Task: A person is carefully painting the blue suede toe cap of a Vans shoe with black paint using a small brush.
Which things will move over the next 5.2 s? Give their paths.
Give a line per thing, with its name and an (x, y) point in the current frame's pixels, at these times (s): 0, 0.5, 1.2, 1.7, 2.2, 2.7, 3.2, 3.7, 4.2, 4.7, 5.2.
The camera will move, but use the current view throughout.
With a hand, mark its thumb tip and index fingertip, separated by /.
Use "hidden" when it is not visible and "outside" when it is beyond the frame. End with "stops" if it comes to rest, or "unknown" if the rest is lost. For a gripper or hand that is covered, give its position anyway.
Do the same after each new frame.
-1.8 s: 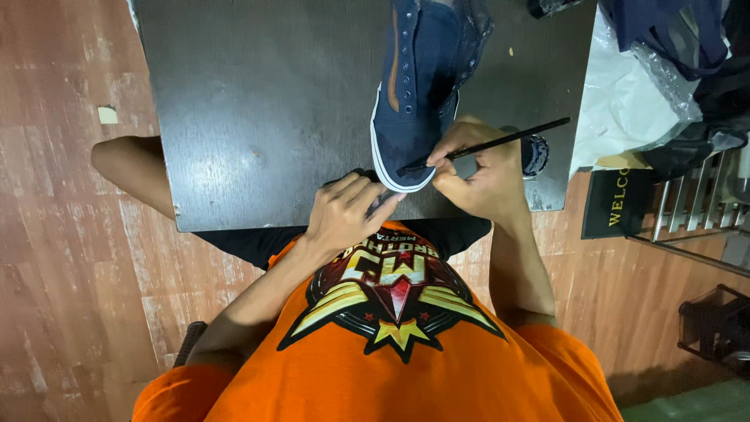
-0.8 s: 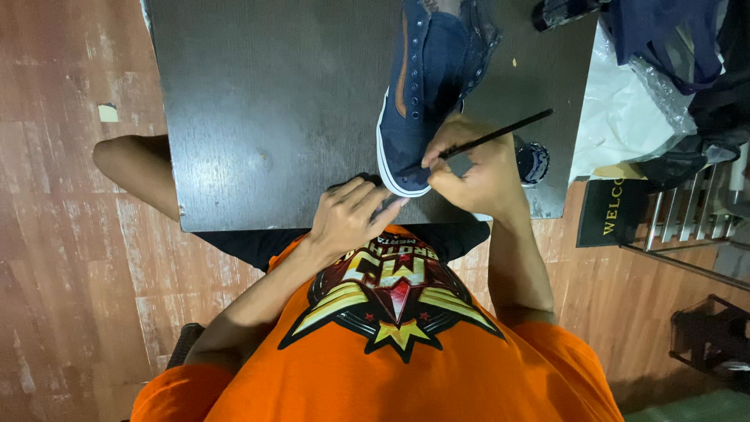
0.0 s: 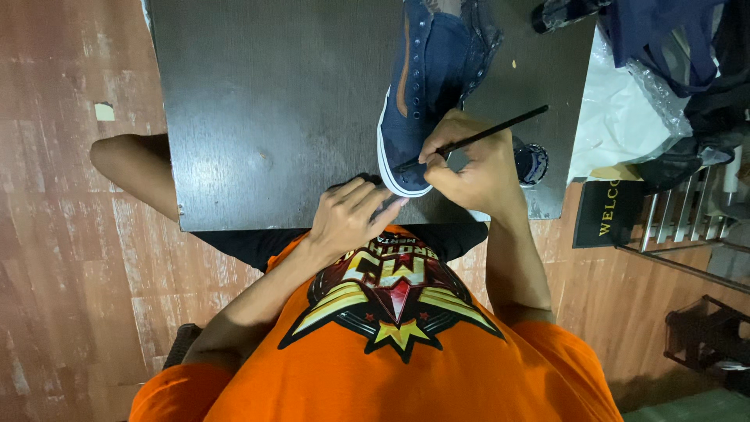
small black paintbrush: (472, 138) (473, 136) (471, 143) (477, 147) (483, 149) (473, 130) (463, 127) (462, 127) (471, 145) (493, 156) (487, 157)
right hand: (425, 150)/(421, 157) (425, 145)/(422, 153) (427, 152)/(422, 159) (431, 157)/(427, 165) (438, 163)/(433, 169) (424, 146)/(424, 154) (420, 138)/(414, 142) (421, 131)/(415, 136) (429, 151)/(427, 159) (438, 164)/(442, 175) (435, 156)/(434, 162)

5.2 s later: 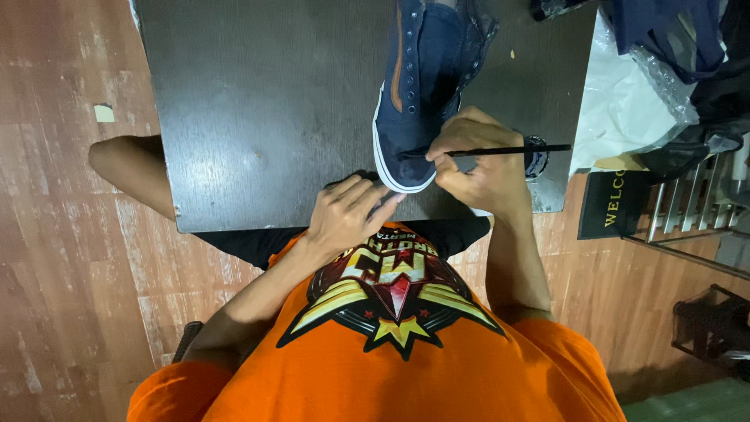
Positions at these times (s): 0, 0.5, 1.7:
small black paintbrush: (484, 151) (464, 162) (481, 177)
right hand: (431, 151)/(430, 157) (421, 159)/(421, 168) (442, 162)/(437, 170)

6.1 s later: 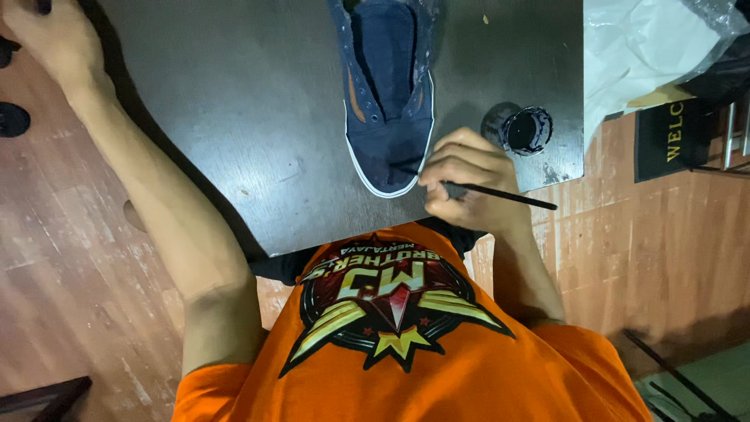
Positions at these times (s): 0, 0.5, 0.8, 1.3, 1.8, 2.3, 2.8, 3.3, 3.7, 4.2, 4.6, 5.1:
right hand: (429, 178)/(423, 183) (435, 183)/(431, 188) (428, 188)/(426, 192) (437, 179)/(432, 186) (440, 181)/(434, 194) (434, 182)/(433, 192) (433, 187)/(431, 194) stops

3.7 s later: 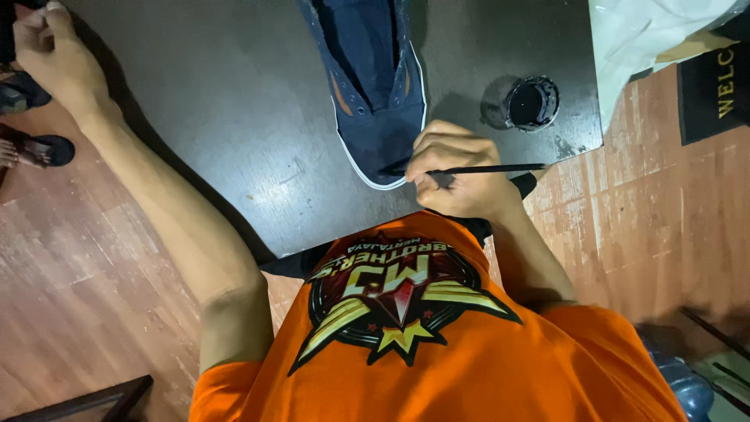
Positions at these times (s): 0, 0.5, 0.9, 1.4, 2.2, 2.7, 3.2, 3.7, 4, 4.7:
small black paintbrush: (463, 170) (462, 168) (458, 164) (458, 164) (447, 161) (453, 160) (461, 155) (487, 148) (537, 147) (489, 138)
right hand: (414, 169)/(412, 179) (416, 170)/(413, 180) (412, 170)/(412, 180) (415, 175)/(414, 182) (411, 170)/(408, 178) (414, 173)/(412, 180) (420, 168)/(417, 176) (441, 164)/(437, 170) (481, 141)/(470, 146) (437, 150)/(434, 153)

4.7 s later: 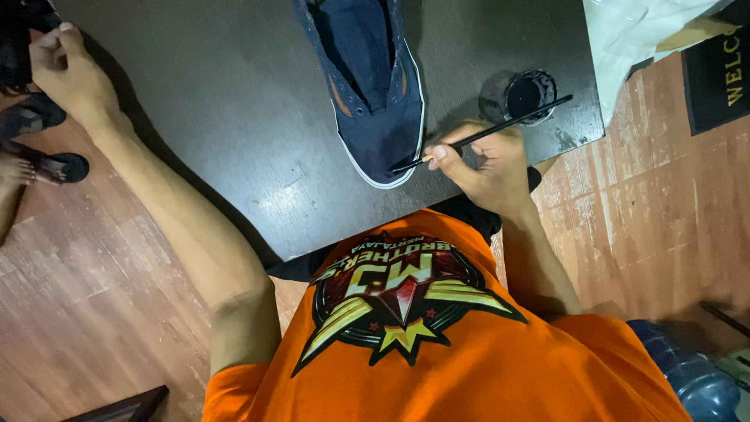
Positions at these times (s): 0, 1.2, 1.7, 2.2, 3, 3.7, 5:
small black paintbrush: (482, 134) (551, 129) (615, 133) (626, 132) (643, 134) (551, 134) (506, 122)
left hand: (64, 32)/(74, 39) (65, 32)/(67, 35) (80, 38)/(93, 44) (72, 31)/(80, 38) (63, 30)/(72, 39) stops
right hand: (431, 148)/(429, 151) (498, 129)/(496, 130) (585, 107)/(568, 112) (593, 109)/(580, 111) (614, 116)/(598, 109) (504, 137)/(504, 133) (461, 133)/(453, 136)

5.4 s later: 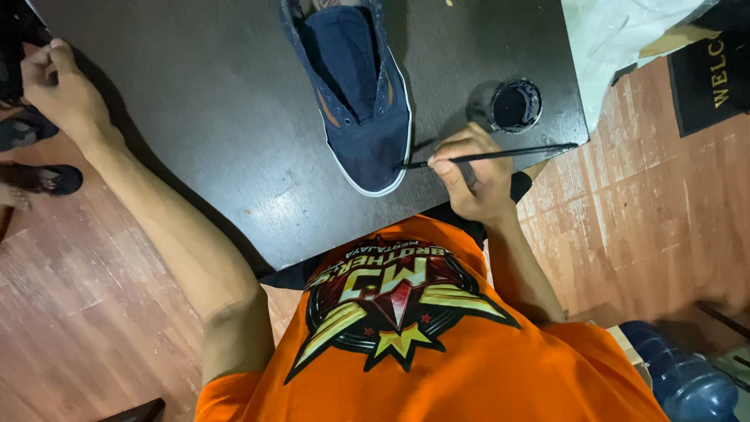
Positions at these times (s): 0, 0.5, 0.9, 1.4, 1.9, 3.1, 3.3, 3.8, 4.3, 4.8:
small black paintbrush: (485, 156) (481, 164) (482, 167) (473, 171) (467, 159) (576, 167) (596, 163) (570, 171) (570, 164) (573, 171)
right hand: (437, 160)/(433, 161) (432, 158)/(432, 156) (433, 159)/(431, 157) (429, 170)/(423, 167) (416, 171)/(409, 169) (514, 147)/(505, 141) (574, 139)/(566, 129) (554, 142)/(546, 137) (555, 139)/(546, 131) (557, 144)/(547, 138)

